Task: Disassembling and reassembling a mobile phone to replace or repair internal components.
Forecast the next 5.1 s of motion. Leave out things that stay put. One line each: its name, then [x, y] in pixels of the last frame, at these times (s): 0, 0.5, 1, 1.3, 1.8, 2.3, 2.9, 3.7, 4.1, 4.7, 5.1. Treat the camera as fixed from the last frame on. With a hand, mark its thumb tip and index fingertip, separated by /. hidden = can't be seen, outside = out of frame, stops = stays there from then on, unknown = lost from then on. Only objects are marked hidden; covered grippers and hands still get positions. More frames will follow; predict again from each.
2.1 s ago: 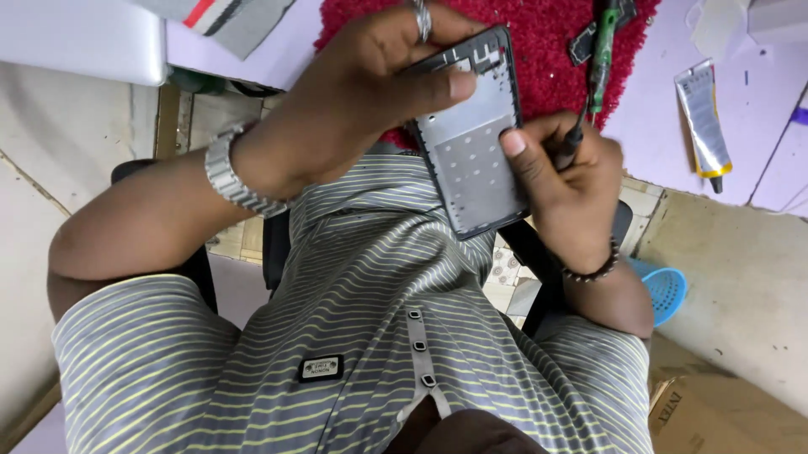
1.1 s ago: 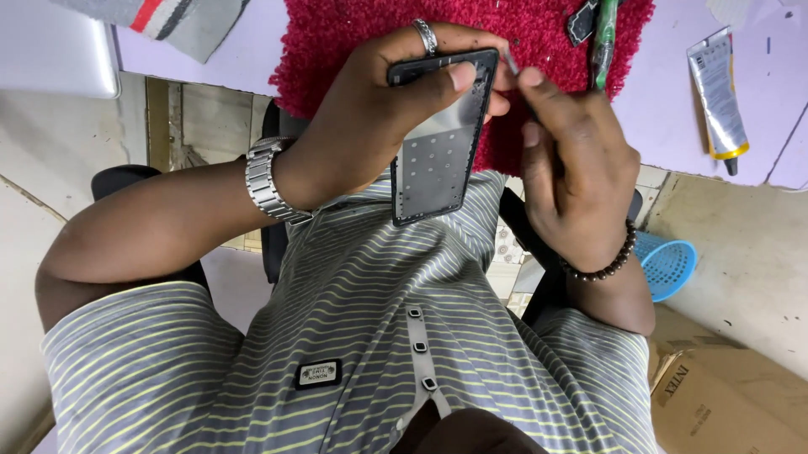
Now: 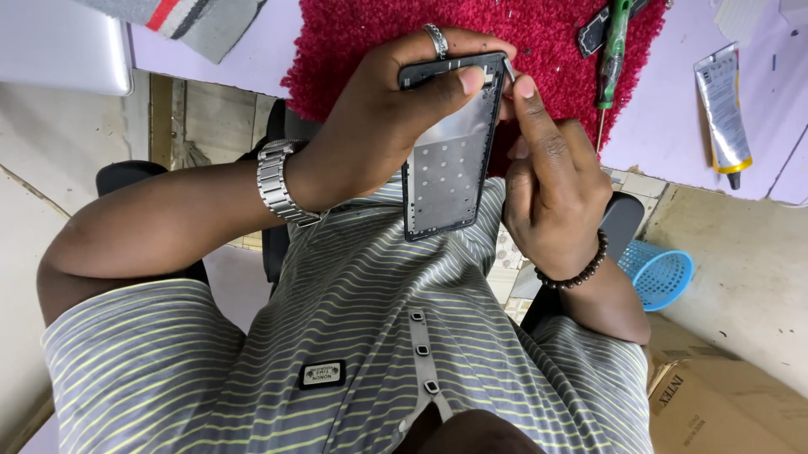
black and silver phone frame: [451, 149] [450, 148] [451, 154] [444, 159] [448, 161] [451, 154] [448, 155] [452, 160] [512, 356] [484, 77] [518, 125]
black-handled metal scraper tool: [516, 81] [519, 80] [526, 83] [507, 91] [491, 90] [535, 88] [516, 79] [579, 53] [540, 115] [609, 93] [662, 84]
left hand: [482, 76]/[508, 50] [484, 85]/[515, 57] [493, 94]/[524, 66] [489, 103]/[526, 77] [496, 103]/[527, 76] [493, 90]/[518, 61] [487, 86]/[520, 60] [495, 100]/[525, 78] [501, 356]/[570, 344] [451, 43]/outside [489, 53]/[529, 33]
right hand: [539, 146]/[528, 93] [546, 127]/[533, 81] [573, 133]/[539, 85] [563, 138]/[521, 93] [555, 147]/[514, 96] [567, 147]/[550, 91] [544, 125]/[526, 86] [592, 107]/[584, 61] [531, 118]/[540, 93] [555, 119]/[565, 85] [609, 97]/[600, 78]

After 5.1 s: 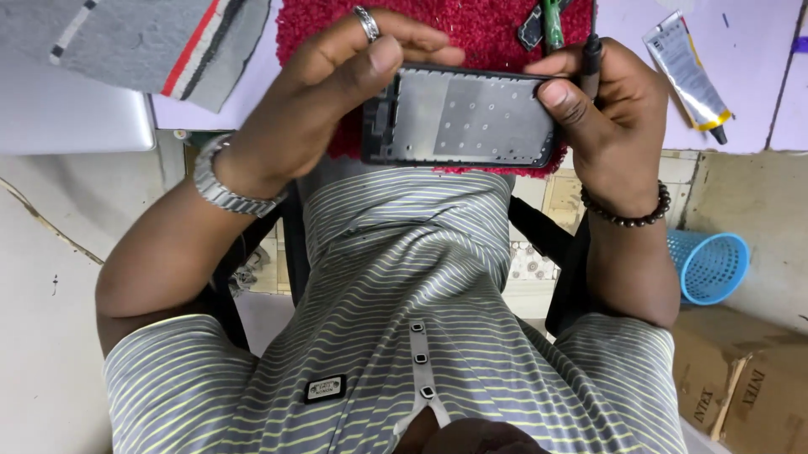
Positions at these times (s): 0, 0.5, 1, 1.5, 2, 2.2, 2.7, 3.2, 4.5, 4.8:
black and silver phone frame: [462, 117] [445, 97] [440, 98] [439, 99] [439, 100] [439, 101] [439, 101] [438, 102] [421, 111] [447, 105]
black-handled metal scraper tool: [592, 61] [562, 57] [551, 90] [540, 106] [555, 100] [546, 106] [538, 101] [523, 95] [404, 65] [640, 66]
left hand: [396, 56]/[441, 38] [412, 77]/[427, 44] [412, 77]/[421, 52] [412, 76]/[418, 51] [412, 76]/[416, 56] [413, 76]/[416, 57] [413, 81]/[416, 58] [416, 85]/[418, 61] [424, 82]/[422, 66] [422, 84]/[422, 52]
right hand: [546, 81]/[540, 67] [522, 77]/[516, 66] [569, 119]/[561, 92] [568, 135]/[550, 109] [581, 133]/[563, 105] [572, 134]/[558, 111] [567, 127]/[544, 104] [553, 122]/[527, 99] [437, 102]/[412, 58] [651, 95]/[652, 48]

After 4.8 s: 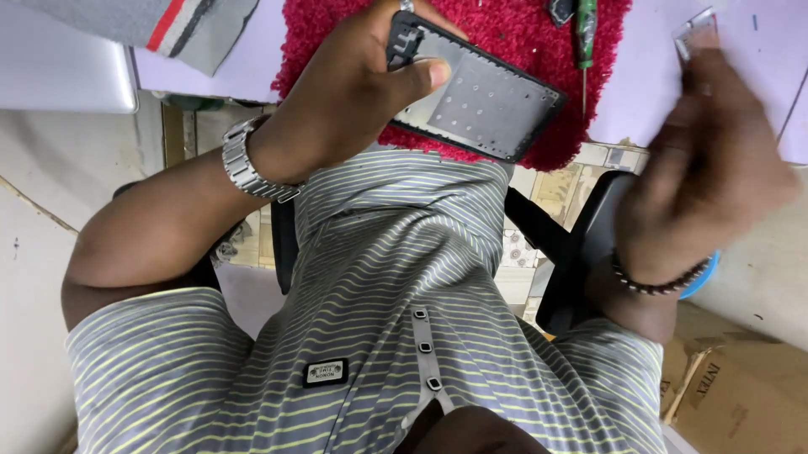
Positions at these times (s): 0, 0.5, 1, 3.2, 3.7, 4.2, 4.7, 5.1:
black and silver phone frame: [470, 92] [527, 292] [428, 49] hidden [426, 49] [432, 47] [510, 76] [479, 145]
black-handled metal scraper tool: [689, 68] [743, 135] [552, 40] [514, 31] [581, 48] [785, 54] [699, 84] [628, 79]
left hand: [446, 66]/[447, 31] [481, 298]/[528, 274] [397, 14]/outside unknown
right hand: [697, 101]/[704, 49] [699, 117]/[681, 107] [566, 88]/[566, 43] [536, 56]/[522, 35] [519, 42]/[549, 27] [735, 8]/[711, 31] [615, 84]/[583, 107] [552, 93]/[533, 86]

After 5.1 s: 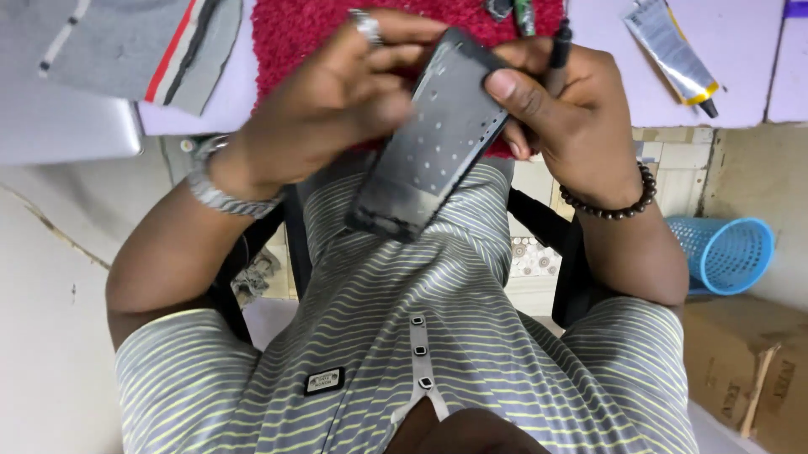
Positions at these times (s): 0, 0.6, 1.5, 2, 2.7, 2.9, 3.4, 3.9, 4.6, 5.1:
black and silver phone frame: [429, 134] [393, 123] [387, 123] [387, 127] [381, 131] [382, 130] [380, 130] [382, 131] stops
black-handled metal scraper tool: [561, 53] [447, 47] [426, 57] [428, 58] [419, 58] [429, 57] [425, 60] [422, 58] [398, 73] [402, 71]
left hand: [406, 105]/[438, 31] [408, 76]/[420, 46] [404, 79]/[424, 47] [404, 80]/[419, 52] [401, 81]/[420, 51] [398, 78]/[423, 52] [395, 81]/[423, 52] [397, 82]/[422, 52] [409, 86]/[431, 60] [413, 83]/[418, 79]
right hand: [490, 77]/[479, 76] [480, 87]/[458, 50] [463, 95]/[440, 60] [466, 90]/[440, 61] [460, 91]/[433, 60] [467, 95]/[442, 59] [467, 93]/[436, 62] [463, 94]/[433, 59] [440, 103]/[409, 75] [448, 99]/[410, 65]

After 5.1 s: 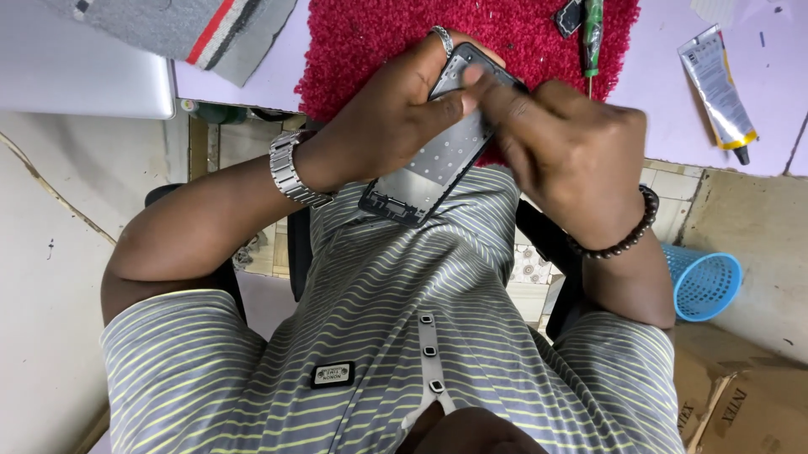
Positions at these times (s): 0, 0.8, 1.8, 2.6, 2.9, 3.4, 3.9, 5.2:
black and silver phone frame: [441, 137] [437, 141] [455, 126] [474, 150] [475, 132] [456, 96] [458, 92] [462, 106]
black-handled metal scraper tool: [463, 72] [477, 64] [574, 77] [578, 118] [561, 88] [498, 71] [499, 68] hidden
left hand: [480, 88]/[483, 84] [482, 99]/[507, 67] [465, 85]/[473, 43] [449, 137]/[491, 50] [463, 90]/[481, 68] [441, 48]/[456, 33] [441, 47]/[460, 33] [449, 64]/[467, 45]
right hand: [504, 107]/[475, 68] [506, 100]/[486, 66] [556, 97]/[582, 49] [523, 138]/[535, 151] [523, 109]/[542, 74] [530, 113]/[509, 74] [542, 112]/[514, 71] [515, 83]/[491, 41]

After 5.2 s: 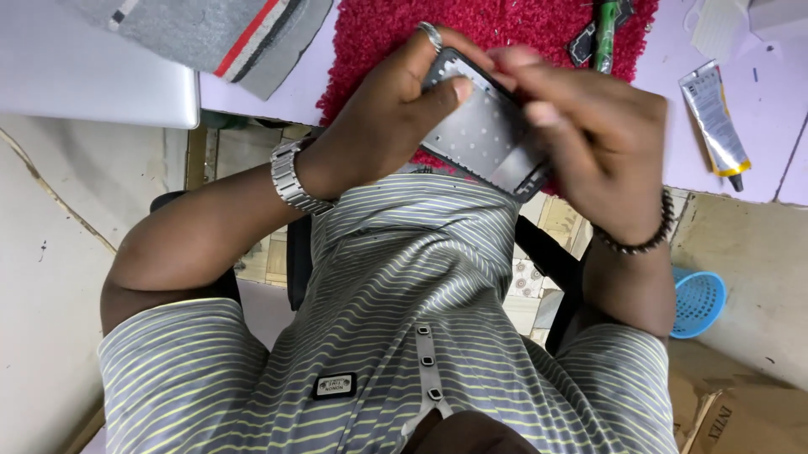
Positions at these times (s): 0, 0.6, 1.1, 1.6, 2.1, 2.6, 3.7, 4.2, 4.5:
black and silver phone frame: [481, 126] [526, 127] [533, 136] [526, 114] [537, 160] [478, 130] [404, 86] [397, 80] [392, 78]
black-handled metal scraper tool: hidden [673, 107] [721, 123] [693, 116] [665, 92] hidden [504, 117] [513, 121] [508, 127]
left hand: [471, 86]/[488, 69] [475, 82]/[475, 57] [469, 93]/[465, 67] [450, 108]/[439, 77] [489, 153]/[510, 103] [502, 109]/[533, 73] [379, 44]/outside [364, 40]/outside [364, 40]/outside
right hand: [535, 107]/[512, 66] [648, 127]/[641, 101] [697, 144]/[671, 117] [666, 130]/[661, 108] [630, 102]/[620, 93] unknown

